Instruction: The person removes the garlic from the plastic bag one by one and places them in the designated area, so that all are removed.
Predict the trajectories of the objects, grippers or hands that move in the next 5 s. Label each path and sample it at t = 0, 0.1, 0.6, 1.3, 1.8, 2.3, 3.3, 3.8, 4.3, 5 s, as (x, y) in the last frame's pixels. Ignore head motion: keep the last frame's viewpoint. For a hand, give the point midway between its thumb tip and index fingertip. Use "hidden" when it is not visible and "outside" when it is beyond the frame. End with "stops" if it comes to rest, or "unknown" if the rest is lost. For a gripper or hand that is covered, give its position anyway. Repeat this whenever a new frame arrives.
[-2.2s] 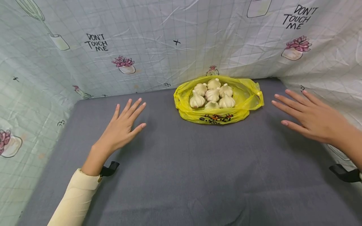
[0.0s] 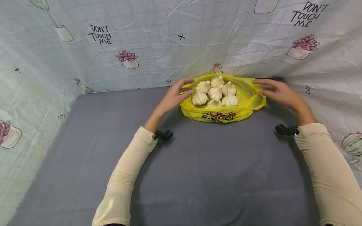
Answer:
white garlic bulb: (200, 98) (200, 98) (200, 98) (200, 98) (200, 98) (200, 98) (201, 99) (187, 96) (169, 97) (147, 93)
left hand: (193, 86) (194, 87) (197, 90) (202, 91) (204, 92) (204, 93) (202, 94) (187, 88) (168, 89) (147, 85)
right hand: (255, 87) (253, 86) (252, 86) (251, 91) (248, 91) (250, 95) (250, 93) stops

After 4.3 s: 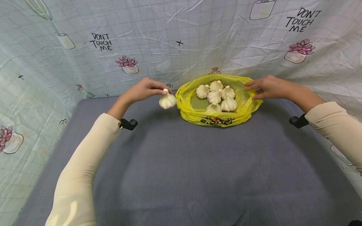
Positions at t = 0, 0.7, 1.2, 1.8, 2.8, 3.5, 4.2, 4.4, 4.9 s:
white garlic bulb: (167, 100) (147, 98) (141, 96) (137, 97) (134, 98) (135, 98) (134, 102) stops
left hand: (167, 93) (146, 90) (139, 88) (135, 89) (132, 91) (133, 92) (134, 91) (135, 88) (152, 86)

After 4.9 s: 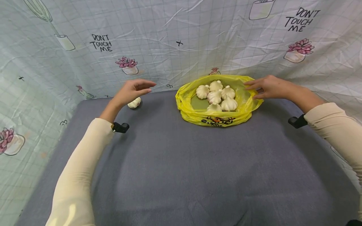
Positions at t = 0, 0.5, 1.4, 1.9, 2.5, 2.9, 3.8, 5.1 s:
white garlic bulb: (214, 109) (214, 109) (214, 109) (214, 109) (214, 109) (214, 109) (214, 107) (197, 103)
left hand: (152, 87) (164, 89) (193, 98) (204, 99) (213, 102) (215, 103) (216, 101) (197, 96)

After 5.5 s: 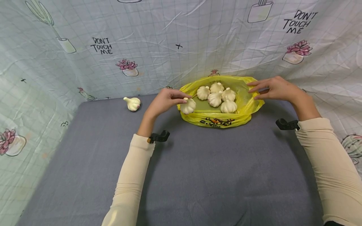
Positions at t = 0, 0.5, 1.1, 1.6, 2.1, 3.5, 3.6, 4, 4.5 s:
white garlic bulb: (188, 106) (178, 108) (172, 111) (168, 112) (163, 114) (147, 103) stops
left hand: (188, 99) (178, 102) (172, 106) (168, 106) (163, 108) (145, 97) stops

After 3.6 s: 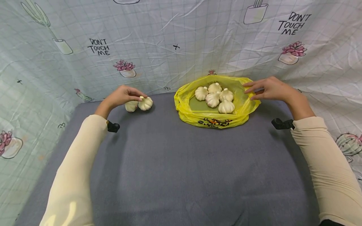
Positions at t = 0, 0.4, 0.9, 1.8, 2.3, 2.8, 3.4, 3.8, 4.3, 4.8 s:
left hand: (143, 98) (143, 97) (144, 97) (144, 99) (149, 93) (161, 92) (179, 90) (190, 89) (196, 88) (202, 87)

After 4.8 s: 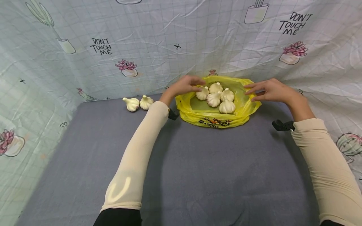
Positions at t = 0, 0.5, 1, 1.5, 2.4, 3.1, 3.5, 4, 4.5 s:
white garlic bulb: (202, 94) (202, 94) (203, 94) (202, 94) (201, 90) (197, 96) (194, 97) (190, 98) (186, 100)
left hand: (203, 87) (207, 88) (205, 88) (206, 88) (204, 83) (201, 88) (199, 90) (193, 92) (188, 93)

